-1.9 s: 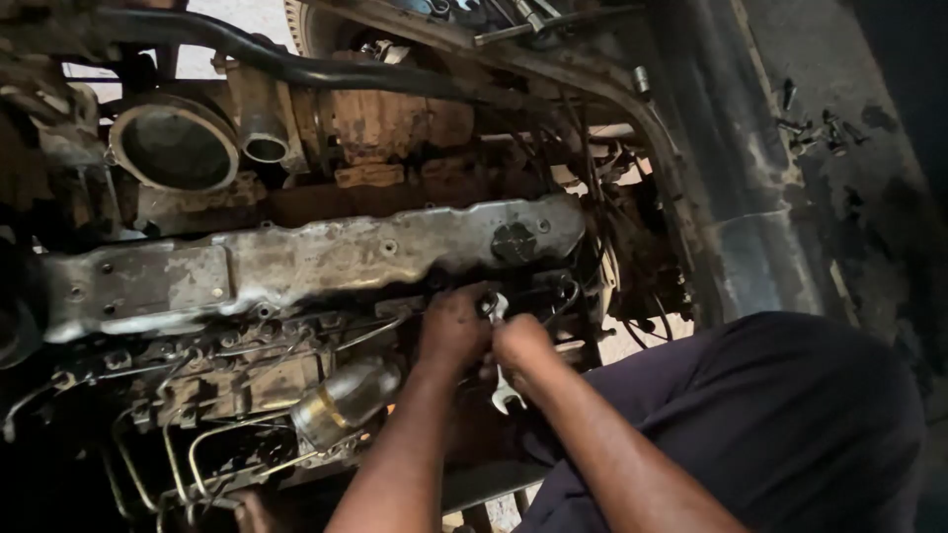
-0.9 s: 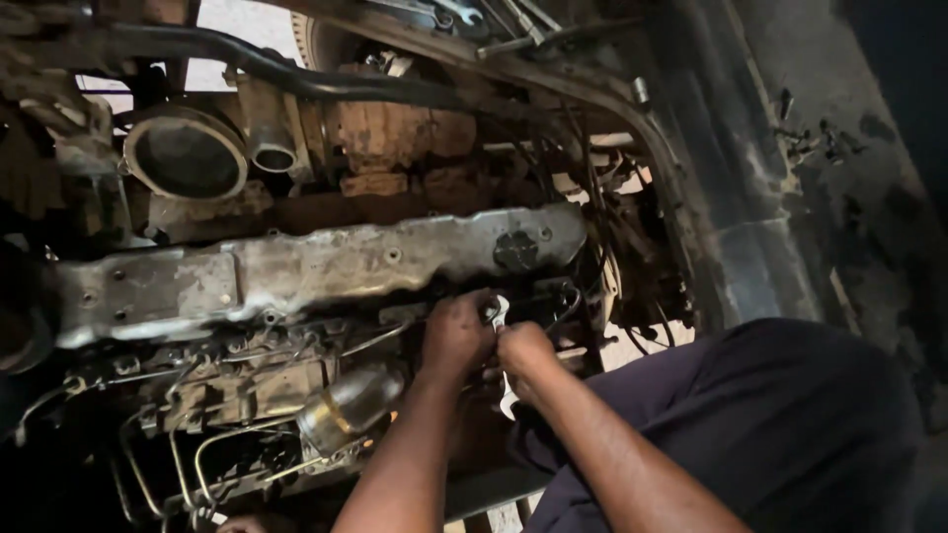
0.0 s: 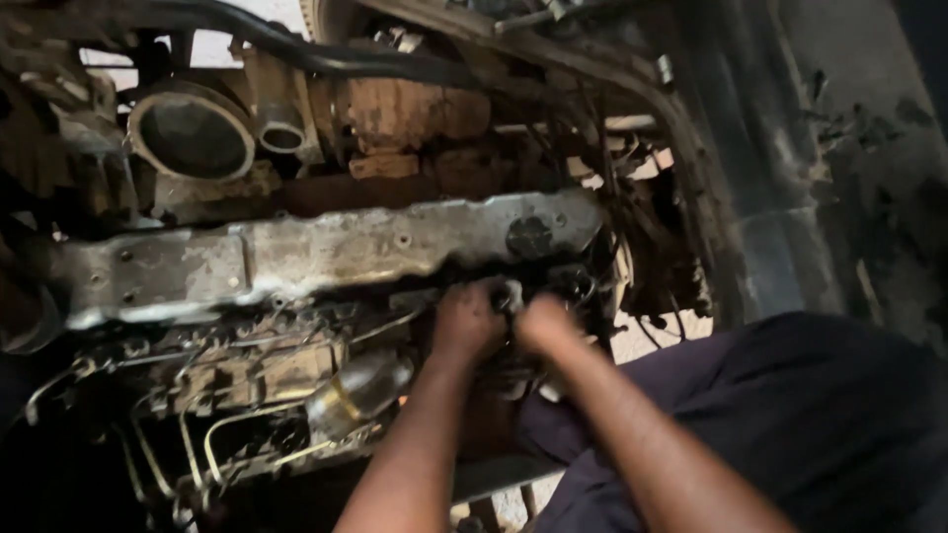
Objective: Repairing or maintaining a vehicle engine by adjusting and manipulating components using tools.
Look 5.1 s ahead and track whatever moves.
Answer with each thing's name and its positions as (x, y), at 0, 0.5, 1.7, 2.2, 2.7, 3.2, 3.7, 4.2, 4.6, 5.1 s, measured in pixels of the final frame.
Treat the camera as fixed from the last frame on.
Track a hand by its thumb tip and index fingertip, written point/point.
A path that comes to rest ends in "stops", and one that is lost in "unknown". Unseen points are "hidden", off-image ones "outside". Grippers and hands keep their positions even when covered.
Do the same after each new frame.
silver open-end wrench: (527, 335) (508, 349) (538, 305) (539, 314) (447, 291) (422, 289) (418, 294) (429, 302) (442, 309) (448, 312)
left hand: (494, 309)/(498, 281) (504, 316)/(506, 284) (492, 309)/(498, 278) (494, 317)/(503, 282) (385, 330)/(383, 309) (375, 331)/(378, 323) (371, 327)/(372, 322) (369, 332)/(377, 303) stops
right hand: (521, 320)/(530, 325) (507, 324)/(504, 336) (527, 303)/(539, 301) (536, 308)/(549, 307) (446, 293)/(453, 297) (424, 289)/(432, 289) (423, 297)/(431, 297) (429, 319)/(437, 310) (431, 316)/(439, 314) (440, 321)/(446, 318)

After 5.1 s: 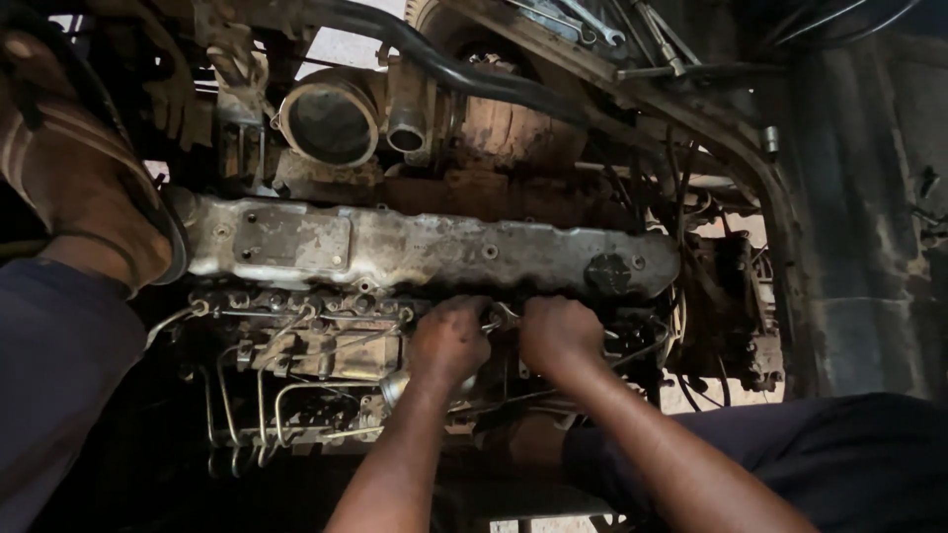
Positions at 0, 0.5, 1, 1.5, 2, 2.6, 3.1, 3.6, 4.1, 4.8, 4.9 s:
silver open-end wrench: (545, 321) (499, 273) (441, 282) (418, 280) (442, 311) (428, 282) (427, 280) (407, 269) (407, 270) (441, 310) (442, 312)
left hand: (471, 323)/(484, 297) (463, 352)/(442, 305) (408, 322)/(385, 307) (411, 333)/(379, 311) (396, 343)/(381, 313) (400, 342)/(376, 309) (397, 348)/(376, 311) (392, 347)/(374, 309) (393, 351)/(377, 310) (385, 345)/(377, 305) (385, 346)/(380, 307)
right hand: (537, 328)/(541, 327) (480, 285)/(498, 288) (427, 293)/(443, 289) (411, 291)/(425, 292) (425, 313)/(436, 326) (428, 287)/(439, 291) (441, 285)/(442, 282) (394, 271)/(412, 268) (410, 292)/(398, 281) (433, 319)/(428, 291) (422, 321)/(432, 307)

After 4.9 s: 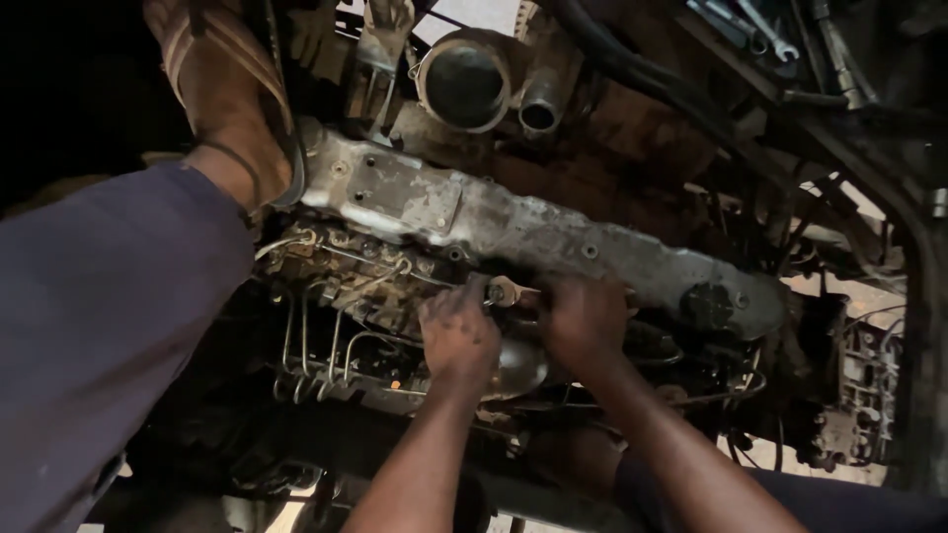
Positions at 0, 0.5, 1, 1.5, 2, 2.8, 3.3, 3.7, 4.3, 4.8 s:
silver open-end wrench: (548, 298) (536, 242) (439, 214) (426, 213) (453, 279) (443, 231) (455, 284) (460, 255) (447, 226) (453, 251)
left hand: (478, 315)/(481, 277) (472, 308)/(465, 261) (416, 268)/(373, 243) (416, 275)/(382, 242) (408, 277)/(400, 243) (417, 275)/(399, 243) (413, 277)/(404, 246) (413, 275)/(403, 247) stops
right hand: (528, 301)/(538, 290) (511, 248)/(523, 241) (427, 226)/(428, 222) (427, 230)/(425, 234) (433, 270)/(438, 269) (425, 240)/(425, 241) (436, 274)/(443, 270) (451, 257)/(456, 253) (450, 229)/(441, 238) (459, 252)/(439, 238)

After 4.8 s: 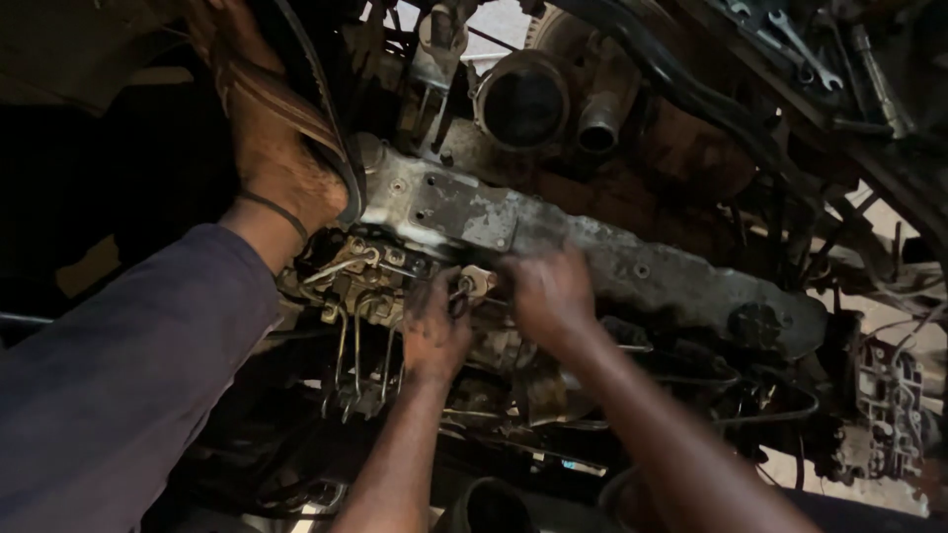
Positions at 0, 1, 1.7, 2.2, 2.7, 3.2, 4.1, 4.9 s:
silver open-end wrench: (518, 280) (521, 270) (516, 257) (517, 274) (519, 283) (474, 250) (425, 255) (422, 282)
left hand: (472, 300)/(453, 268) (469, 300)/(460, 274) (481, 295)/(458, 268) (462, 299)/(455, 266) (460, 310)/(455, 267) (384, 264)/(369, 265) (385, 260)/(376, 261) (374, 257)/(381, 252)
right hand: (526, 281)/(503, 265) (527, 269)/(517, 278) (526, 269)/(507, 275) (507, 263)/(508, 277) (509, 283)/(499, 279) (487, 266)/(475, 267) (409, 250)/(429, 250) (410, 286)/(426, 254)

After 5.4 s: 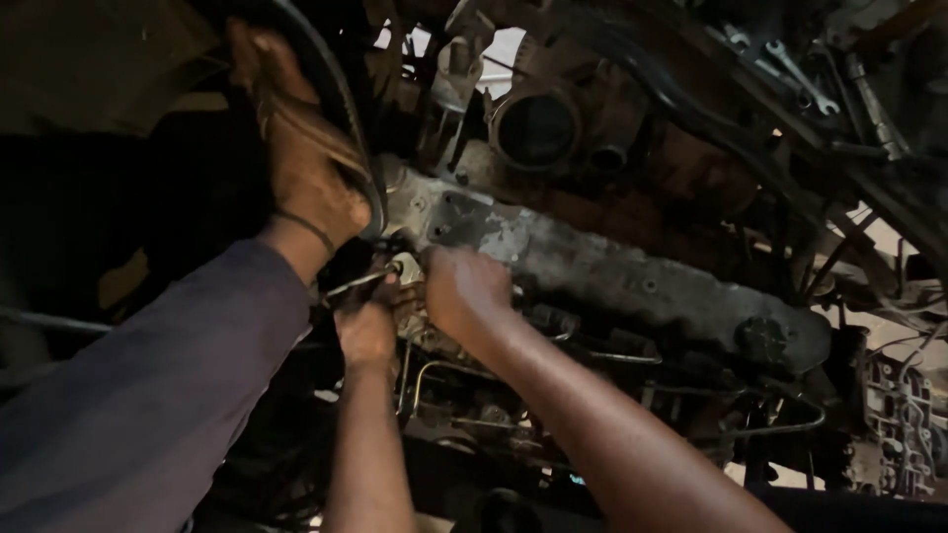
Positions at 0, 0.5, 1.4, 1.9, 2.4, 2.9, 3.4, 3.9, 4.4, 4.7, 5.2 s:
silver open-end wrench: (441, 277) (435, 252) (446, 267) (444, 265) (872, 331) (911, 437) (900, 445) (914, 465) (884, 482) (846, 474) (806, 488)
left hand: (393, 277)/(390, 261) (397, 283)/(381, 258) (397, 287)/(387, 261) (386, 282)/(372, 259) (713, 315)/(695, 295) (830, 437)/(830, 428) (826, 424)/(821, 419) (797, 423)/(813, 417) (836, 441)/(837, 432) (814, 434)/(838, 428) (823, 434)/(838, 428)
right hand: (442, 279)/(433, 269) (427, 245)/(427, 250) (464, 278)/(450, 266) (444, 280)/(449, 270) (863, 332)/(842, 318) (909, 466)/(903, 438) (912, 442)/(897, 439) (927, 466)/(916, 459) (884, 485)/(877, 482) (857, 484)/(838, 462) (816, 481)/(801, 470)

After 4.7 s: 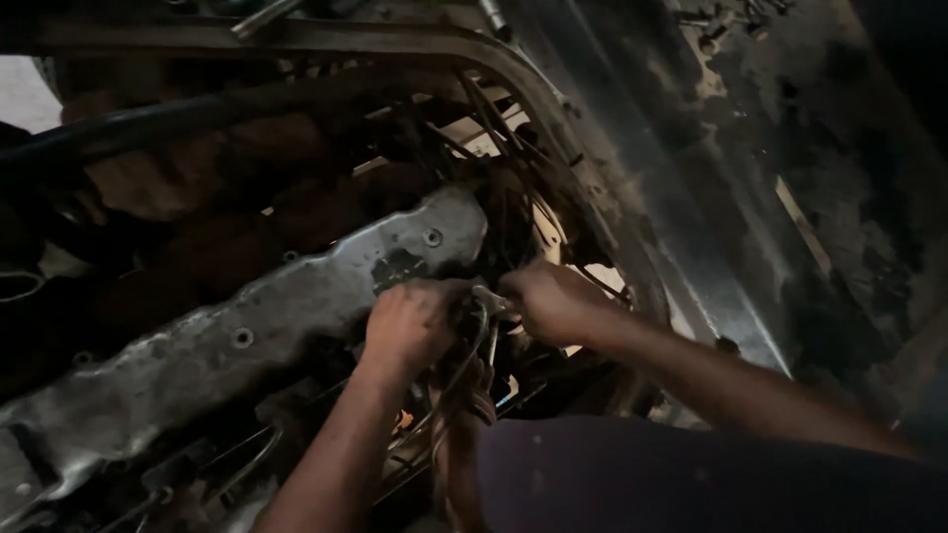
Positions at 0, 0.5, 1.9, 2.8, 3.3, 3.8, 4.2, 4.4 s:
silver open-end wrench: (515, 308) (515, 338) (504, 348) (518, 313) (513, 315) (508, 327) stops
left hand: (449, 314)/(471, 282) (448, 312)/(464, 286) (444, 324)/(469, 291) (455, 319)/(462, 297) (449, 321)/(467, 292) (447, 330)/(467, 296) (449, 336)/(469, 299) (455, 320)/(466, 291)
right hand: (524, 313)/(508, 299) (510, 330)/(508, 319) (495, 333)/(488, 337) (504, 314)/(507, 300) (498, 317)/(505, 311) (498, 323)/(502, 331) (495, 332)/(497, 335) (501, 324)/(500, 324)

